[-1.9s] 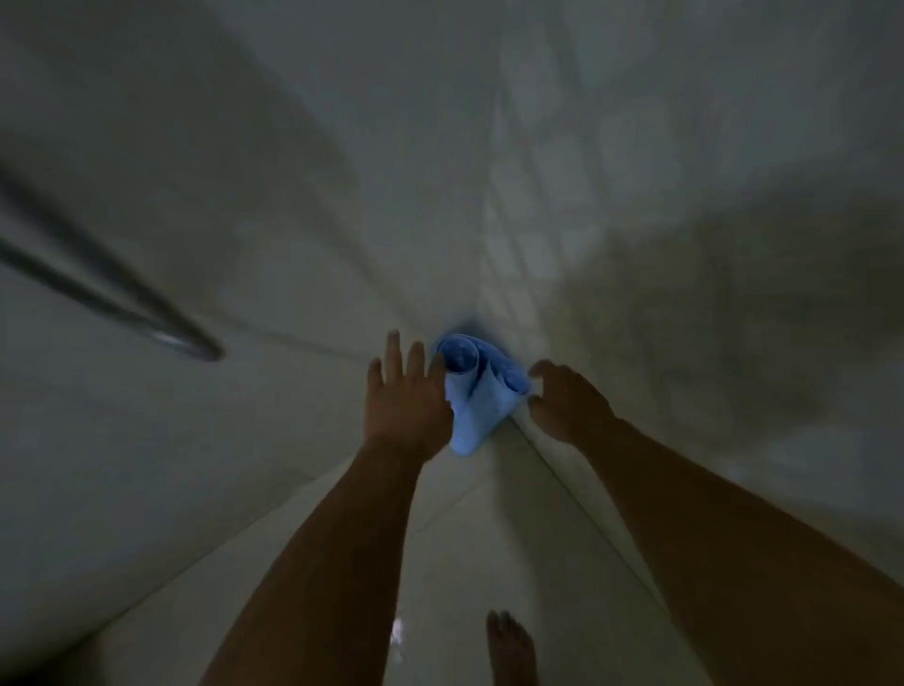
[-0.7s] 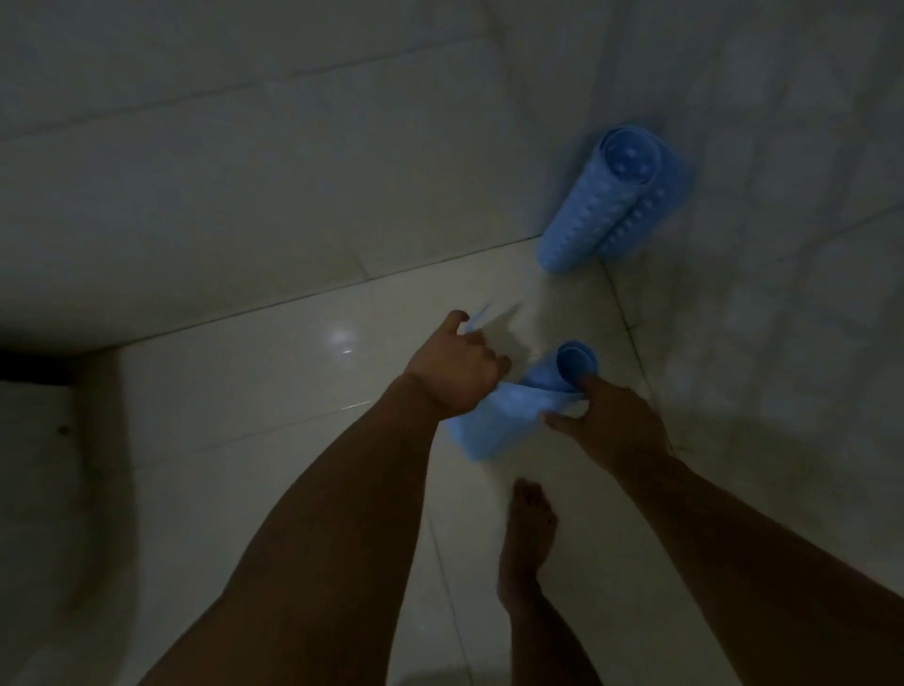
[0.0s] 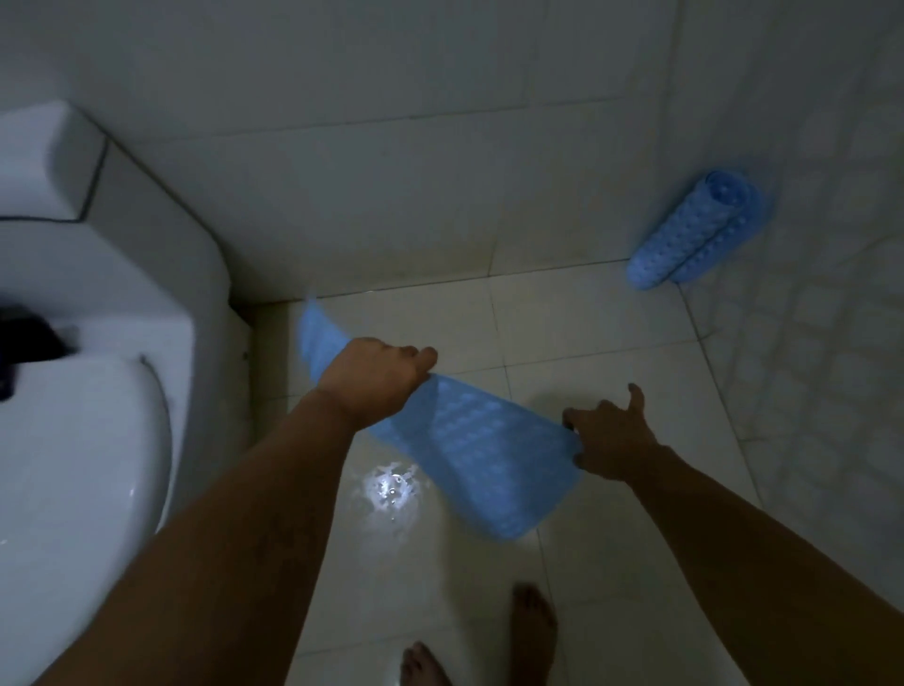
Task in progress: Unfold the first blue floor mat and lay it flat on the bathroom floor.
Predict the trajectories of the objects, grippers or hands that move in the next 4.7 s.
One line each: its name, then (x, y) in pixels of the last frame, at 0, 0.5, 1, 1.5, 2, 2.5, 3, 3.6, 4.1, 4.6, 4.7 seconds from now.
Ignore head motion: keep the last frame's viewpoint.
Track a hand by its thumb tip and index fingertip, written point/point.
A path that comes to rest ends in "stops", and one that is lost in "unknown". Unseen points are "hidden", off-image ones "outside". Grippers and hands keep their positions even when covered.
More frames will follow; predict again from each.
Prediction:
blue rubber bath mat: (459, 438) (488, 449) (493, 475) (458, 409) stops
left hand: (412, 377)/(406, 365) (394, 430)/(382, 432) (399, 397)/(387, 395) (431, 424)/(414, 401) (428, 408)/(407, 384) (443, 404)/(423, 382) (438, 398)/(421, 371) (401, 377)/(380, 353) (399, 375)/(375, 353) (369, 365)/(362, 352) (372, 365)/(363, 350)
right hand: (573, 458)/(577, 442) (594, 475)/(605, 475) (578, 402)/(581, 394) (499, 426)/(508, 411) (460, 392)/(491, 367) (465, 384)/(504, 360) (466, 378)/(505, 355) (422, 366)/(430, 351) (417, 369)/(420, 359) (382, 375)/(392, 351) (383, 377)/(394, 352)

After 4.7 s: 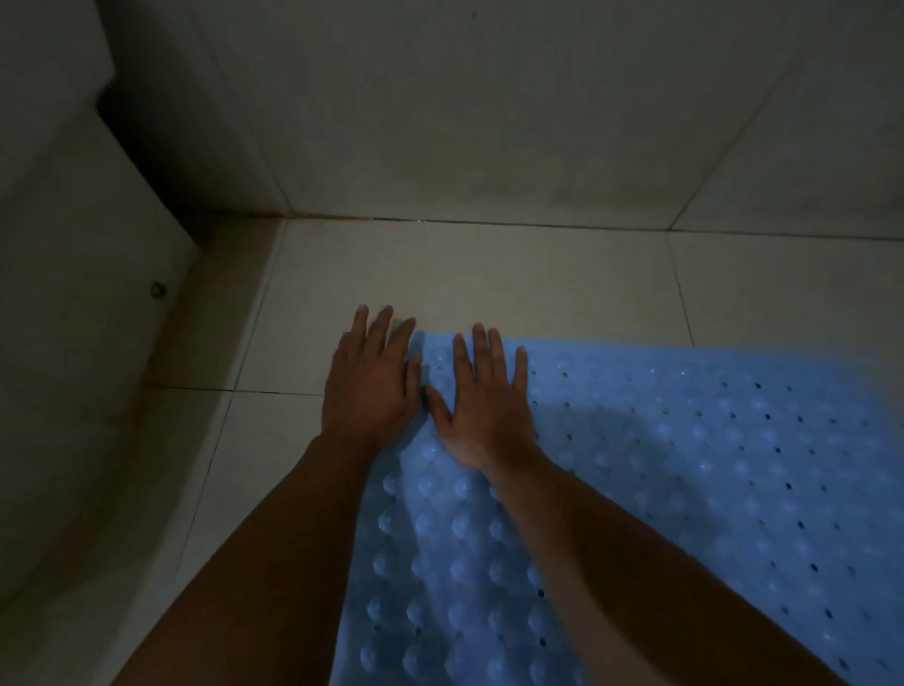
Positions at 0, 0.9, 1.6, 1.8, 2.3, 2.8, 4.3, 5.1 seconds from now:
left hand: (414, 352)/(401, 318) (401, 364)/(370, 321) (603, 403)/(557, 348) (606, 402)/(559, 347) (608, 384)/(556, 337) (585, 374)/(568, 345) (763, 415)/(717, 355) (769, 413)/(723, 356)
right hand: (432, 386)/(464, 337) (444, 359)/(467, 313) (634, 359)/(638, 321) (644, 357)/(646, 321) (639, 366)/(643, 336) (591, 405)/(613, 358) (797, 348)/(785, 328) (847, 357)/(829, 349)

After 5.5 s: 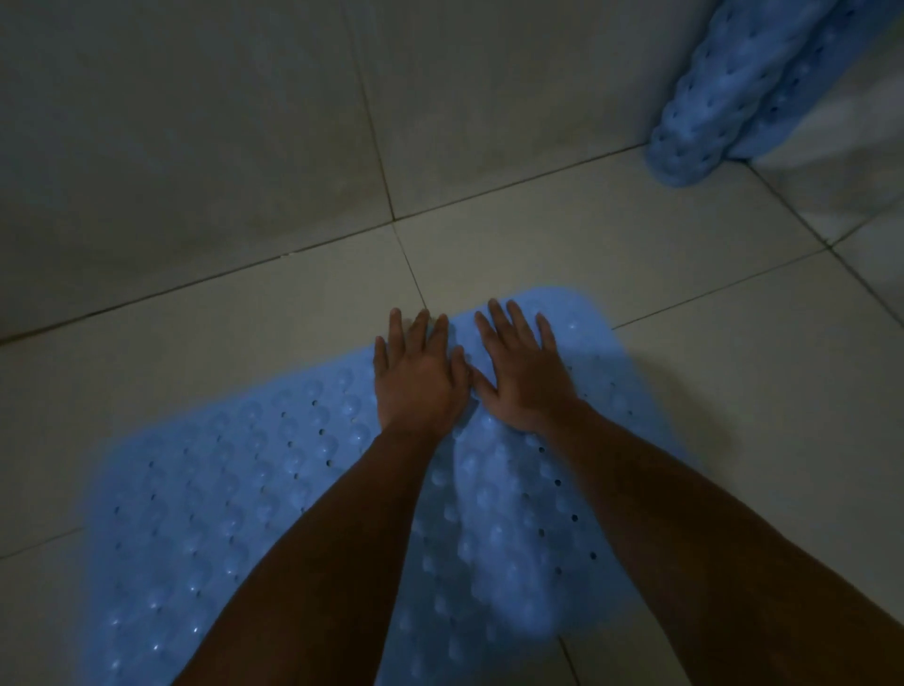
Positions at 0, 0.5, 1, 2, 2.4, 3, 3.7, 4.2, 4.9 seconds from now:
left hand: (454, 348)/(438, 319) (455, 342)/(437, 318) (455, 334)/(434, 310) (497, 358)/(477, 332) (542, 373)/(519, 334) (575, 379)/(528, 335) (417, 379)/(408, 353) (378, 397)/(363, 367) (459, 422)/(425, 371)
right hand: (470, 369)/(483, 320) (469, 369)/(483, 318) (478, 329)/(484, 298) (524, 355)/(545, 301) (552, 311)/(565, 263) (566, 316)/(572, 292) (449, 394)/(452, 355) (413, 441)/(441, 367) (428, 342)/(441, 323)

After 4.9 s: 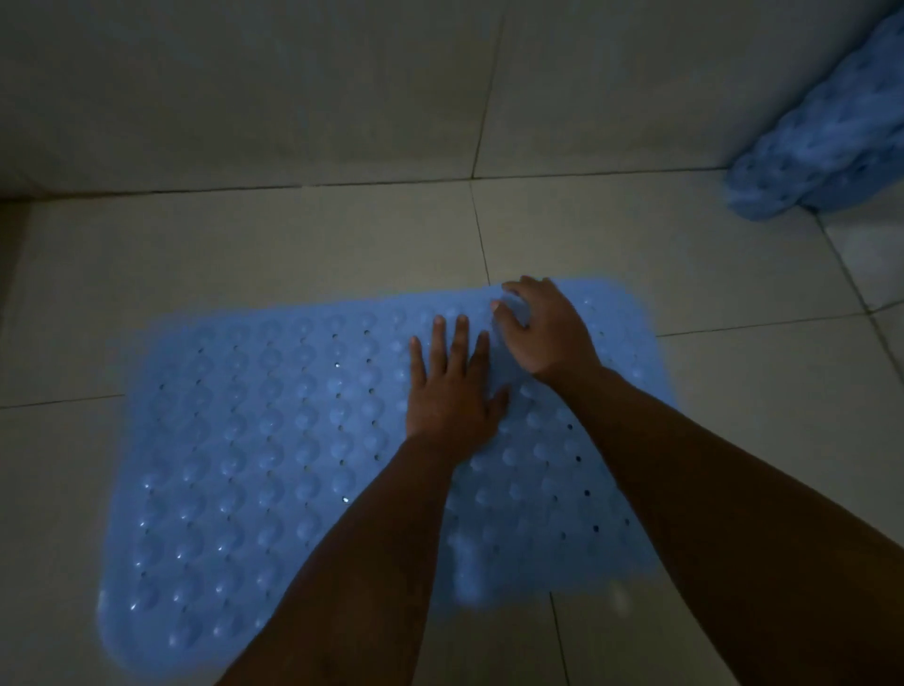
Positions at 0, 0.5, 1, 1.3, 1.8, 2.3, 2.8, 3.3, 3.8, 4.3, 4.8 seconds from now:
left hand: (504, 384)/(480, 331) (514, 392)/(481, 335) (405, 369)/(389, 331) (313, 379)/(300, 340) (303, 375)/(290, 339) (363, 395)/(353, 355) (408, 398)/(379, 346) (410, 404)/(382, 347) (205, 393)/(197, 359) (186, 386)/(181, 355) (220, 401)/(215, 364)
right hand: (496, 304)/(506, 289) (501, 325)/(507, 311) (455, 325)/(466, 308) (344, 418)/(376, 357) (336, 418)/(375, 354) (369, 328)/(383, 305) (387, 339)/(392, 326) (374, 313)/(383, 310) (242, 416)/(277, 358) (233, 427)/(277, 355) (245, 355)/(266, 331)

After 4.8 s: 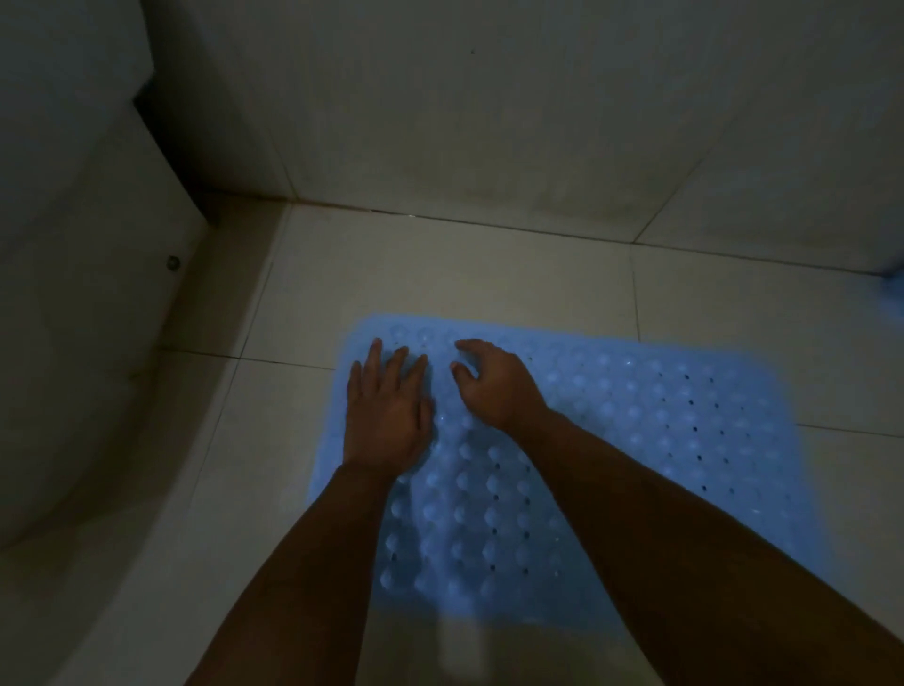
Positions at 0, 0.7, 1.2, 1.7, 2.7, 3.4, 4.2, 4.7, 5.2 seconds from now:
left hand: (424, 393)/(415, 360) (481, 414)/(457, 363) (442, 381)/(434, 354) (315, 379)/(309, 354) (418, 424)/(395, 376) (428, 433)/(399, 382) (391, 428)/(376, 396) (390, 422)/(376, 386) (580, 474)/(559, 420)
right hand: (452, 359)/(458, 341) (481, 343)/(476, 329) (481, 341)/(476, 325) (330, 400)/(372, 350) (424, 343)/(426, 320) (481, 354)/(479, 337) (409, 454)/(441, 404) (418, 442)/(439, 399) (618, 385)/(615, 362)

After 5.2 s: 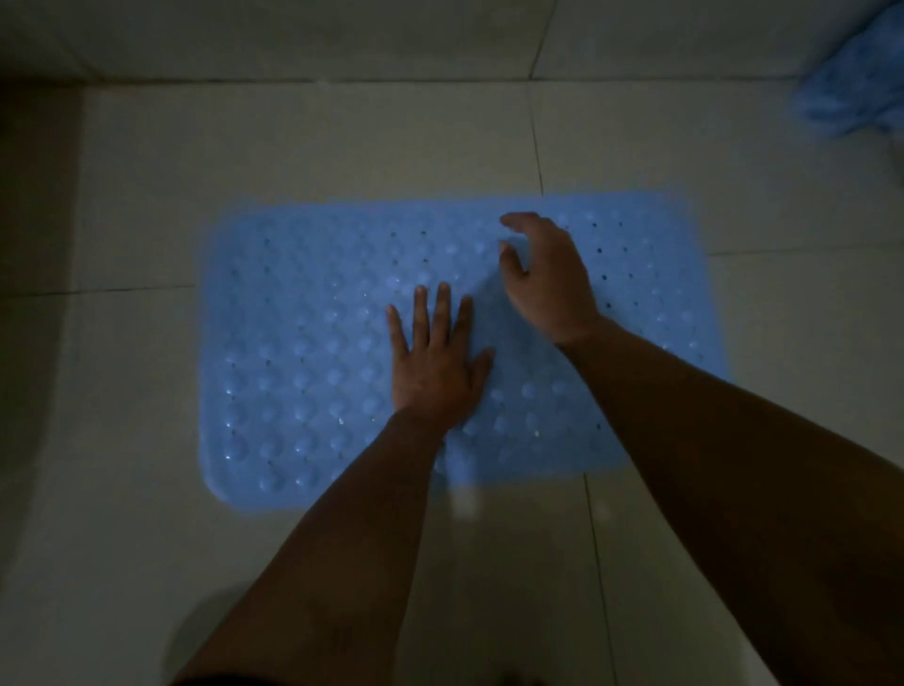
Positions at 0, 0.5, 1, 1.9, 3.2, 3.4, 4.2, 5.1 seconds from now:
left hand: (484, 348)/(459, 299) (490, 352)/(463, 298) (471, 315)/(457, 287) (434, 303)/(420, 273) (636, 364)/(599, 296) (641, 351)/(600, 298) (573, 300)/(559, 280) (710, 344)/(692, 299)
right hand: (506, 247)/(505, 223) (540, 276)/(544, 256) (494, 335)/(499, 294) (455, 350)/(477, 303) (703, 311)/(697, 300) (690, 319)/(687, 304) (571, 347)/(607, 298) (782, 273)/(764, 255)

